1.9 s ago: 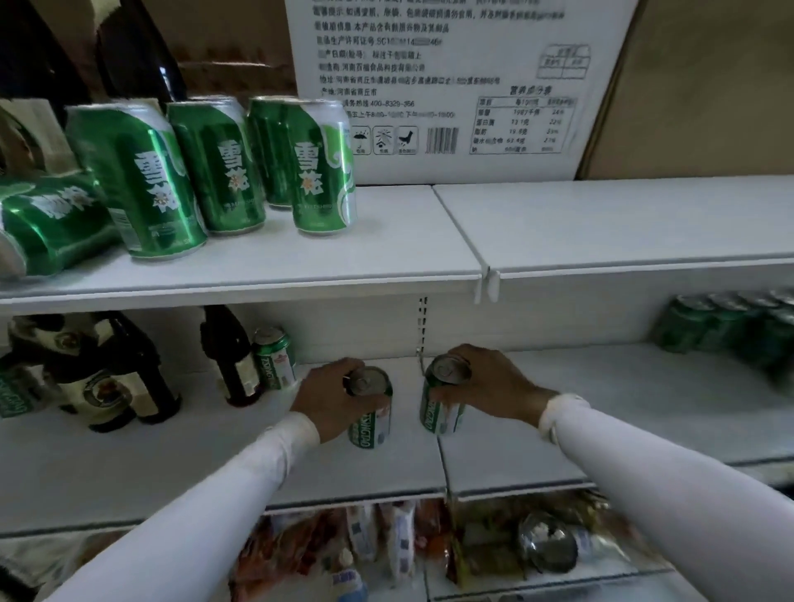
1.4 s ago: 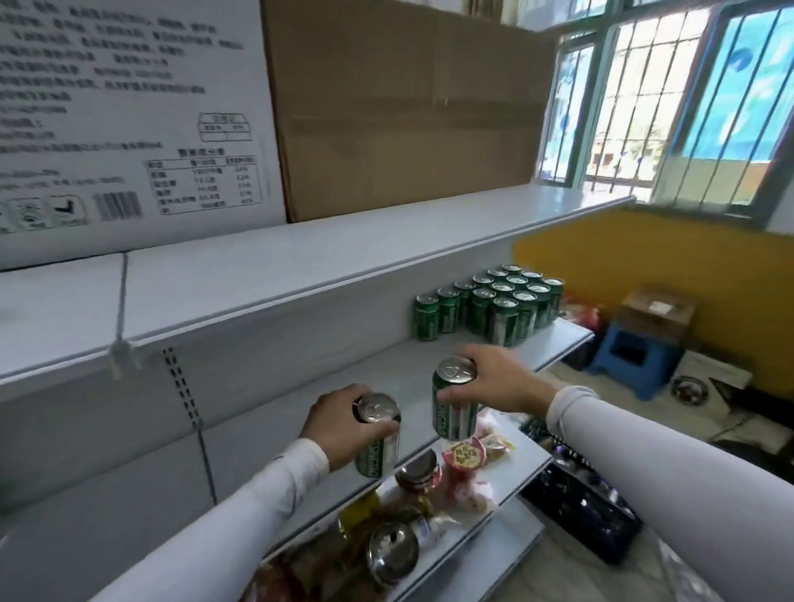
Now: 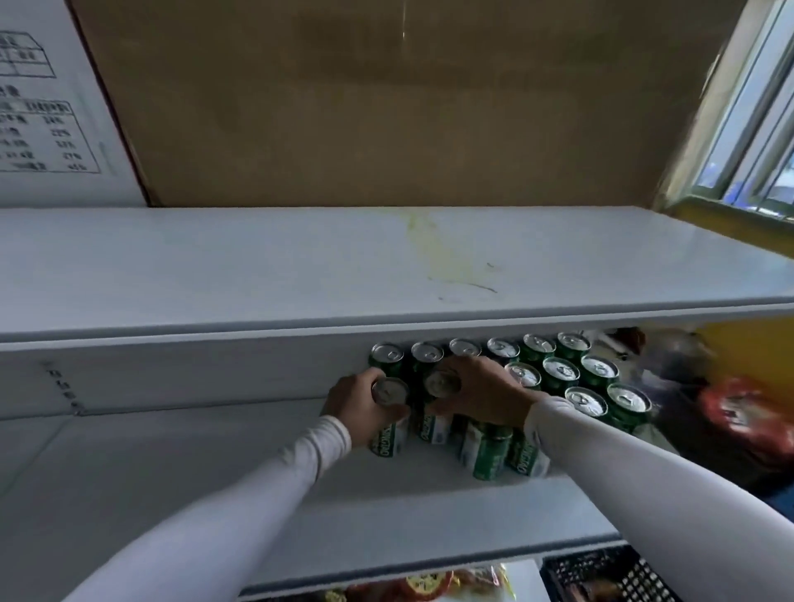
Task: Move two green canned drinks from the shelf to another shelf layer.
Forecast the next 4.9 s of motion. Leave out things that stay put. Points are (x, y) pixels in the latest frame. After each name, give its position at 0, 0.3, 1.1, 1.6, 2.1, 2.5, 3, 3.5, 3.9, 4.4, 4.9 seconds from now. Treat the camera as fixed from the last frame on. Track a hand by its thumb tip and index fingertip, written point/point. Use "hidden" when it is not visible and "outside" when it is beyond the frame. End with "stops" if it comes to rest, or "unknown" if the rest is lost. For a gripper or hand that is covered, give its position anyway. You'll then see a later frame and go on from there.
green Tsingtao can: (390, 417) (392, 411) (391, 400) stops
left hand: (413, 410)/(388, 391) (418, 399)/(395, 384) (358, 440)/(318, 389) outside outside outside outside outside outside outside outside
right hand: (427, 409)/(434, 376) (423, 409)/(434, 378) (385, 401)/(381, 361) outside outside outside outside outside outside outside outside

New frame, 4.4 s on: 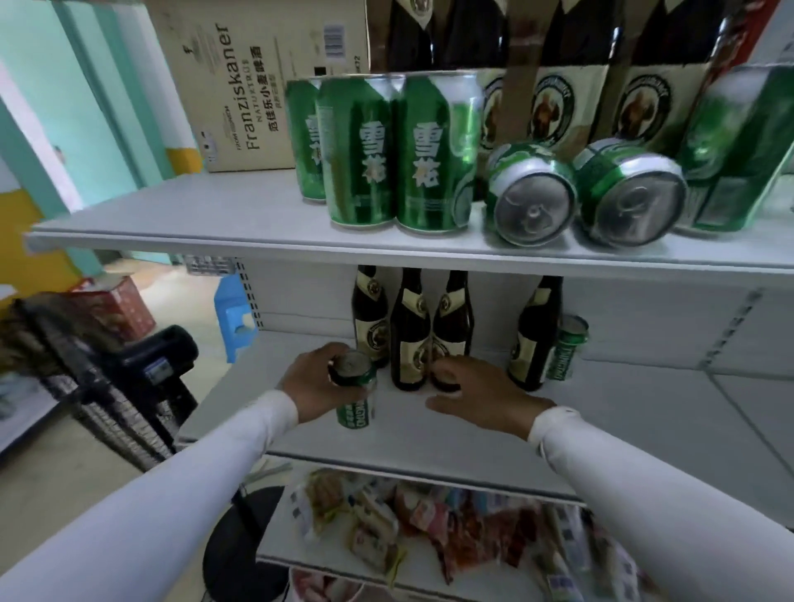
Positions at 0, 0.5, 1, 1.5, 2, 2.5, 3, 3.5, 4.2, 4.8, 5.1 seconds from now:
green Tsingtao can: (355, 390) (492, 414) (489, 405) (521, 414) (634, 425) outside outside outside outside outside outside
green Tsingtao can: (566, 348) (566, 348) (565, 347) (586, 373) (755, 414) outside hidden outside outside outside outside
left hand: (372, 394)/(355, 358) (526, 421)/(502, 373) (514, 411)/(498, 366) (551, 422)/(522, 371) (672, 442)/(649, 384) outside outside outside outside outside outside
right hand: (424, 399)/(429, 372) (573, 382)/(579, 368) (564, 352)/(572, 316) (586, 379)/(593, 342) (754, 418)/(776, 378) outside unknown

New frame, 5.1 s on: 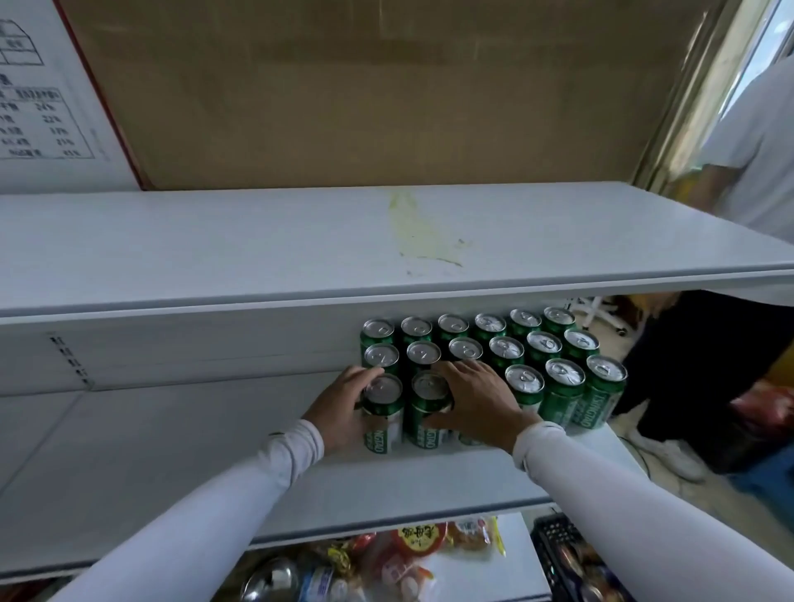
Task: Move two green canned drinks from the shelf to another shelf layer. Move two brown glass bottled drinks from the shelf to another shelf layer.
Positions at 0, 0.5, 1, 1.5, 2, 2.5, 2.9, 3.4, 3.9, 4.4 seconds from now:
left hand: (401, 423)/(383, 372) (379, 430)/(350, 375) outside outside outside outside outside outside outside outside
right hand: (421, 420)/(432, 366) (402, 399)/(404, 345) outside/(2, 455) outside outside outside outside outside outside outside

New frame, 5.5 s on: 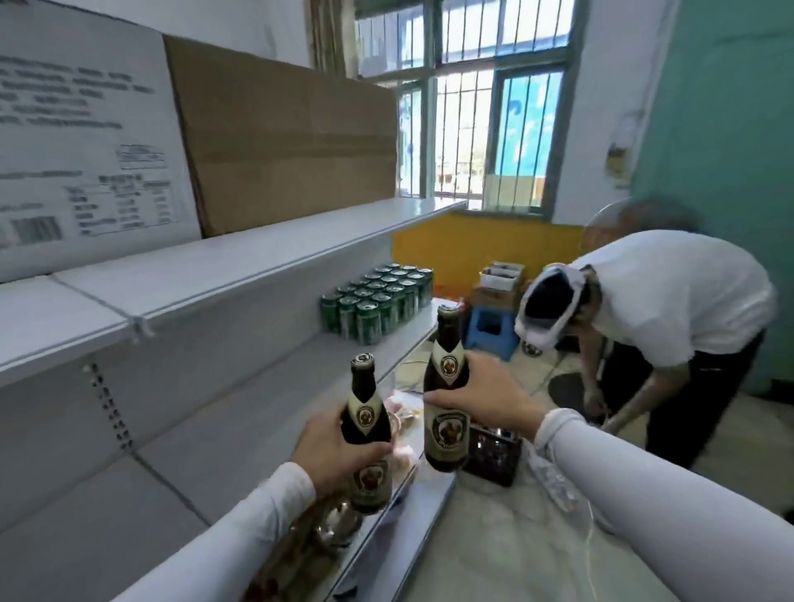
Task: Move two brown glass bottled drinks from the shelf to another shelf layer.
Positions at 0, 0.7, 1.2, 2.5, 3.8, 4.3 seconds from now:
brown glass beer bottle: (367, 437) (367, 334) (329, 325) (313, 312) stops
brown glass beer bottle: (447, 391) (412, 307) (364, 297) (332, 300) (348, 284) (348, 284)
left hand: (389, 447)/(371, 418) (386, 334)/(369, 324) (344, 327)/(321, 319) (324, 306)/(295, 300) (326, 319)/(285, 316) (374, 335)/(336, 332)
right hand: (421, 395)/(439, 376) (400, 315)/(405, 305) (357, 304)/(350, 297) (322, 305)/(314, 297) (348, 297)/(341, 286) (385, 309)/(367, 300)

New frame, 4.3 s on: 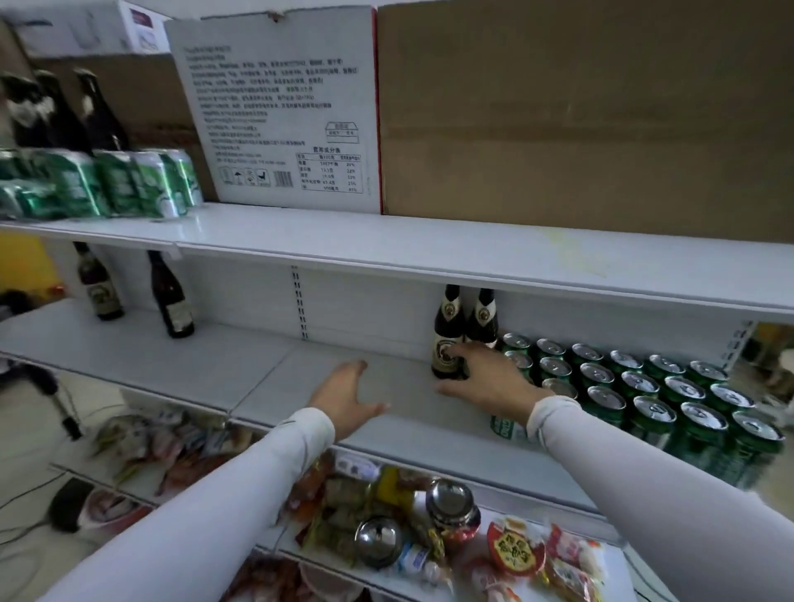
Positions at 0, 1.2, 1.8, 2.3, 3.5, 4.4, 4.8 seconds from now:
brown glass beer bottle: (98, 283) (98, 283) (98, 283) (98, 283) (88, 286) (12, 309) (8, 344)
brown glass beer bottle: (171, 297) (171, 297) (171, 297) (172, 300) (134, 299) (71, 314) (71, 352)
left hand: (388, 400)/(363, 359) (12, 397)/(6, 369) (75, 337)/(73, 318) (46, 323)/(57, 305) (94, 278)/(88, 268) (12, 314)/(34, 304) (3, 356)/(43, 332)
right hand: (433, 385)/(448, 359) (80, 360)/(109, 329) (135, 308)/(169, 294) (121, 289)/(172, 289) (104, 294)/(133, 285) (30, 311)/(75, 307) (29, 352)/(73, 335)

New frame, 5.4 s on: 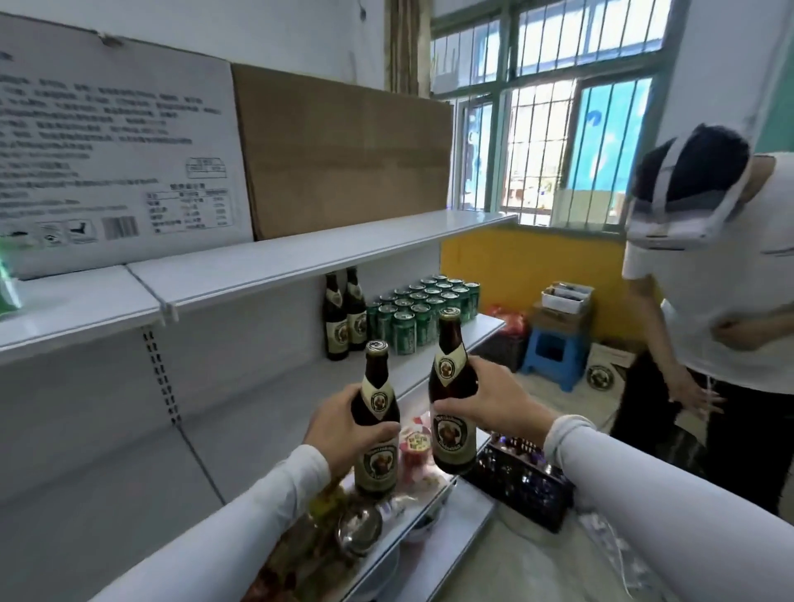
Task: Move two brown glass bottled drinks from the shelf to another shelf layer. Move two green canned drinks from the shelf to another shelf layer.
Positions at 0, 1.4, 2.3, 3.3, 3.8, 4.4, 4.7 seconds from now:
brown glass beer bottle: (376, 422) (380, 314) (367, 311) (381, 289) hidden hidden hidden
brown glass beer bottle: (453, 393) (394, 310) (380, 309) (400, 284) hidden hidden hidden
left hand: (401, 427)/(380, 398) (384, 320)/(354, 317) (371, 312)/(344, 312) (386, 367)/(348, 359) (215, 524)/(84, 526) outside outside
right hand: (432, 407)/(445, 378) (391, 324)/(382, 313) (377, 319)/(372, 305) (393, 337)/(372, 323) (248, 415)/(187, 383) (36, 276)/outside outside

